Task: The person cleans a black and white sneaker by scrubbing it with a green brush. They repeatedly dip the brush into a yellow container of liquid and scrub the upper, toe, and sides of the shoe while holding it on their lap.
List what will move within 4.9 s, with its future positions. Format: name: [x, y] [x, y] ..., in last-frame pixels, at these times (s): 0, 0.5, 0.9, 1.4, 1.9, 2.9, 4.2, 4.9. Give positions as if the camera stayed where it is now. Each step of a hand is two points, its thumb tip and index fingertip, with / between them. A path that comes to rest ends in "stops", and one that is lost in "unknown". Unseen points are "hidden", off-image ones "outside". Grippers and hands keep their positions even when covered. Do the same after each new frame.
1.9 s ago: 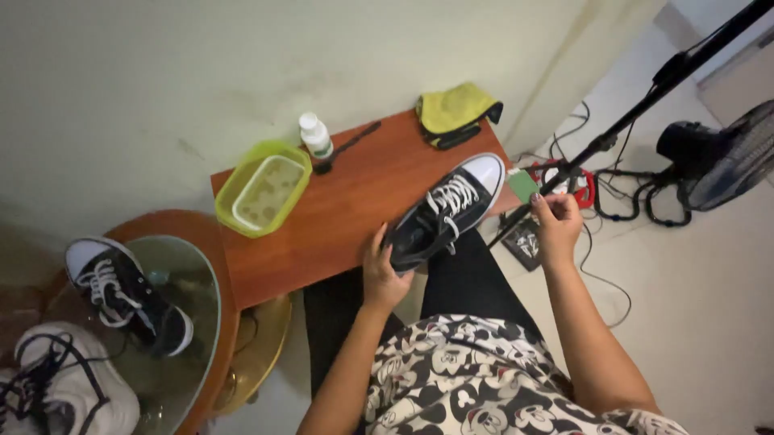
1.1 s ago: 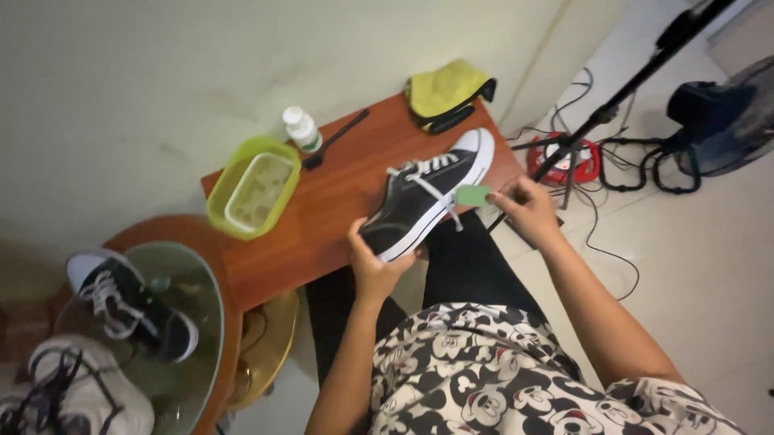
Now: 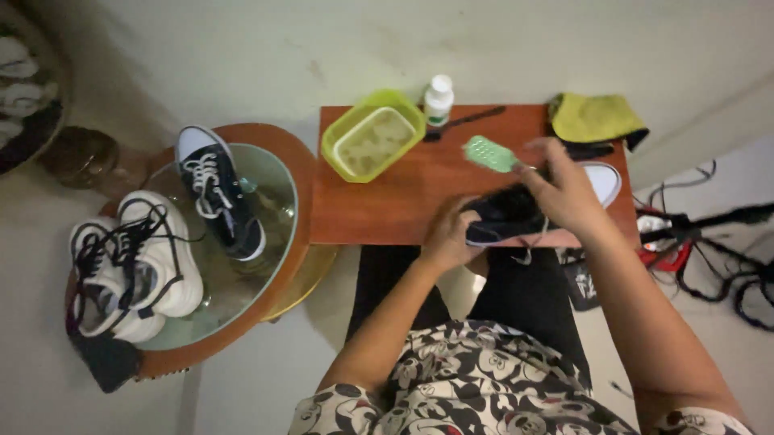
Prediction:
black and white sneaker: [522, 211] [539, 199] [537, 198] [556, 196] [536, 193] [544, 193] [520, 207] [533, 211]
green scrub brush: [495, 156] [404, 117] [377, 132] [388, 105] [391, 113] [418, 97] outside [590, 227]
left hand: [485, 240]/[474, 218] [483, 240]/[475, 216] [481, 243]/[472, 214] [484, 241]/[480, 218] [485, 231]/[478, 206] [483, 231]/[472, 204] [484, 258]/[450, 204] [493, 265]/[467, 217]
right hand: [520, 172]/[524, 148] [426, 127]/[423, 122] [395, 138]/[398, 140] [417, 114]/[417, 110] [417, 126]/[408, 115] [441, 122]/[433, 103] outside [603, 245]/[605, 240]

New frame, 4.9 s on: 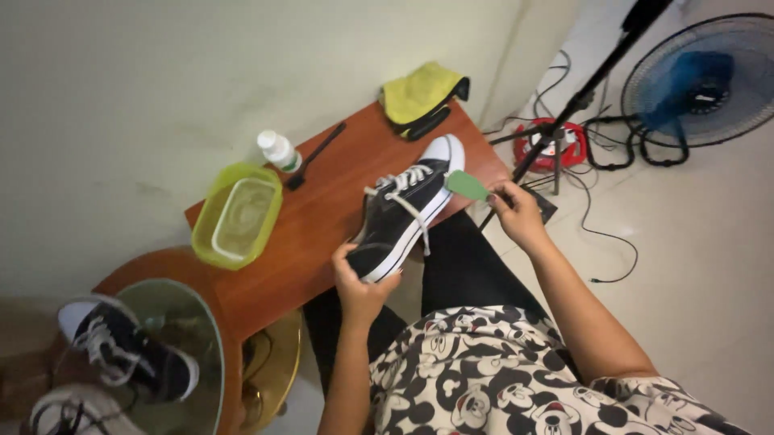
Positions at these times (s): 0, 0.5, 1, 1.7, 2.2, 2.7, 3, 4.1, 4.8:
black and white sneaker: [405, 209] [402, 214] [395, 220] [405, 214] [404, 215] [404, 217] [403, 220] [406, 216] [411, 224]
green scrub brush: [470, 187] [600, 74] [715, 23] [607, 72] [650, 40] [593, 26] [701, 6] [470, 177] [460, 185]
left hand: [400, 273]/[355, 246] [391, 279]/[349, 252] [384, 283]/[341, 253] [385, 281]/[349, 251] [386, 283]/[350, 252] [385, 284]/[350, 250] [384, 286]/[349, 253] [387, 287]/[354, 250] [388, 286]/[369, 255]
right hand: [488, 196]/[487, 191] [620, 98]/[622, 92] [730, 47]/[745, 41] [621, 102]/[629, 96] [648, 76]/[662, 71] [603, 66]/[608, 58] outside [490, 184]/[491, 178] [485, 190]/[487, 194]

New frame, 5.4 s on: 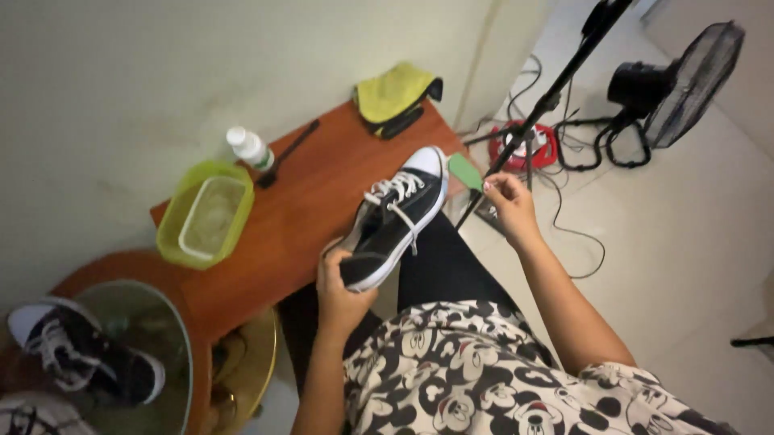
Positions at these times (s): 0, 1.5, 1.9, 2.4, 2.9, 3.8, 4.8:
black and white sneaker: [391, 220] [391, 215] [389, 217] [388, 214] [380, 191] [341, 225] [341, 225]
green scrub brush: [467, 174] [453, 163] [454, 175] [443, 162] [441, 182] [463, 166] [465, 170]
left hand: [367, 277]/[347, 251] [369, 283]/[345, 246] [369, 286]/[343, 247] [370, 265]/[346, 240] [358, 264]/[338, 243] outside [423, 431]/[432, 411]
right hand: [484, 187]/[484, 180] [472, 172]/[476, 170] [472, 183]/[475, 177] [461, 174]/[463, 171] [460, 190]/[464, 194] [482, 178]/[483, 179] [484, 183]/[484, 184]

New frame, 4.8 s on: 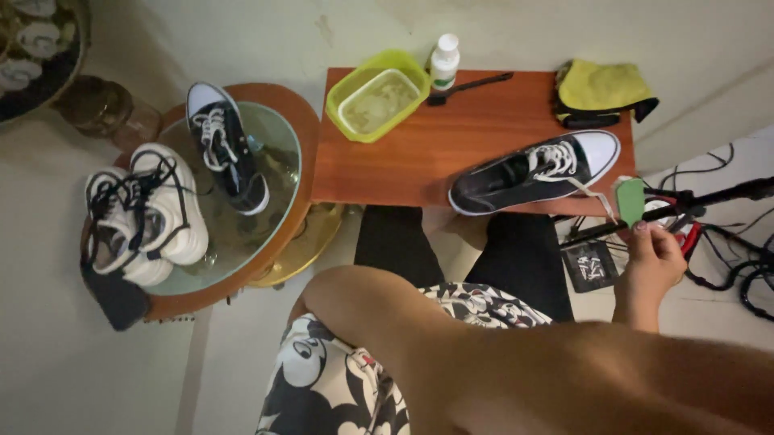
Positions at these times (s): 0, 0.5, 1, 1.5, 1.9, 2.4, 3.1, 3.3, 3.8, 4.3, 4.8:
black and white sneaker: [535, 173] [566, 162] [533, 171] [544, 177] [543, 181] [537, 192] [535, 195] [536, 195] [547, 191] [543, 196] [536, 179]
green scrub brush: [630, 203] [630, 209] [530, 209] [553, 192] [555, 197] [562, 198] [565, 203] [556, 206] [556, 199] [606, 171] [541, 198]
left hand: [609, 372]/[659, 359] [527, 193]/[545, 144] [476, 214]/[476, 190] [481, 217]/[477, 191] [479, 222]/[480, 188] [482, 231]/[478, 193] [483, 235]/[485, 197] [489, 238]/[480, 197] [488, 234]/[490, 191] [482, 234]/[485, 189] [480, 221]/[481, 171]
right hand: [641, 225]/[640, 227] [640, 230]/[643, 229] [554, 218]/[563, 214] [573, 209]/[577, 206] [581, 209]/[583, 211] [586, 206]/[593, 225] [591, 207]/[587, 227] [579, 210]/[578, 218] [575, 202]/[582, 208] [626, 176]/[635, 188] [572, 197]/[572, 201]

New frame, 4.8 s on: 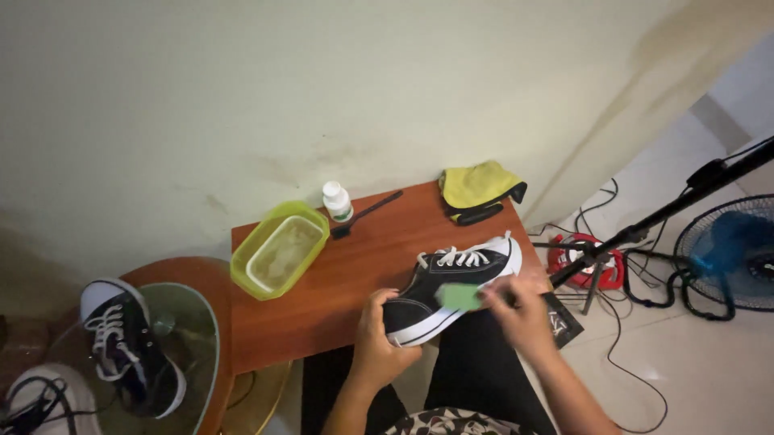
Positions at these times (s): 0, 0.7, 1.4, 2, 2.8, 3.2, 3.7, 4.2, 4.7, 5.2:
black and white sneaker: [447, 288] [449, 272] [449, 280] [446, 274] [449, 271] [451, 273] [449, 276] [458, 281] [476, 275] [461, 285]
green scrub brush: [463, 296] [481, 276] [498, 266] [456, 289] [489, 258] [454, 287] [529, 239] [552, 267] [480, 308] [477, 290]
left hand: [412, 342]/[396, 293] [415, 328]/[398, 286] [426, 343]/[403, 295] [423, 339]/[397, 294] [426, 337]/[400, 290] [425, 341]/[402, 292] [419, 341]/[401, 296] [416, 343]/[401, 298] [437, 340]/[419, 289] [430, 347]/[412, 298]
right hand: [489, 289]/[491, 292] [498, 273]/[512, 277] [510, 271]/[518, 276] [491, 278]/[498, 280] [501, 267]/[513, 274] [492, 275]/[502, 279] [553, 246]/[554, 252] [585, 273]/[588, 276] [502, 299]/[516, 293] [512, 282]/[519, 282]

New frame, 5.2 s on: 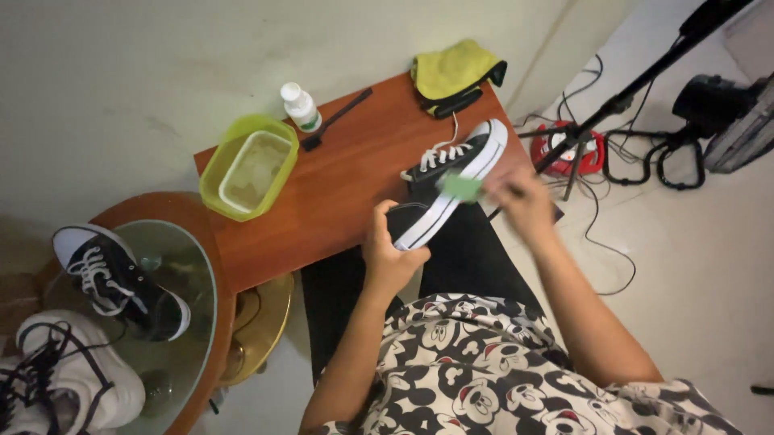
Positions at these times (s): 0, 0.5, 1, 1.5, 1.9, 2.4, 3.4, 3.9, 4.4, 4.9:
green scrub brush: [463, 188] [486, 163] [476, 177] [490, 165] [493, 173] [502, 172] [458, 207] [458, 200] [472, 177] [478, 170]
left hand: [420, 250]/[395, 204] [412, 250]/[396, 203] [416, 247]/[411, 202] [411, 246]/[411, 209] [412, 244]/[414, 211] [393, 247]/[400, 212] [417, 242]/[405, 207] [422, 238]/[409, 200] [421, 239]/[395, 200] [413, 244]/[386, 199]
right hand: [498, 175]/[505, 174] [500, 171]/[505, 172] [491, 176]/[496, 175] [505, 169]/[508, 169] [506, 175]/[511, 176] [514, 179]/[517, 177] [472, 195]/[479, 198] [467, 195]/[485, 200] [480, 179]/[494, 184] [492, 169]/[503, 169]

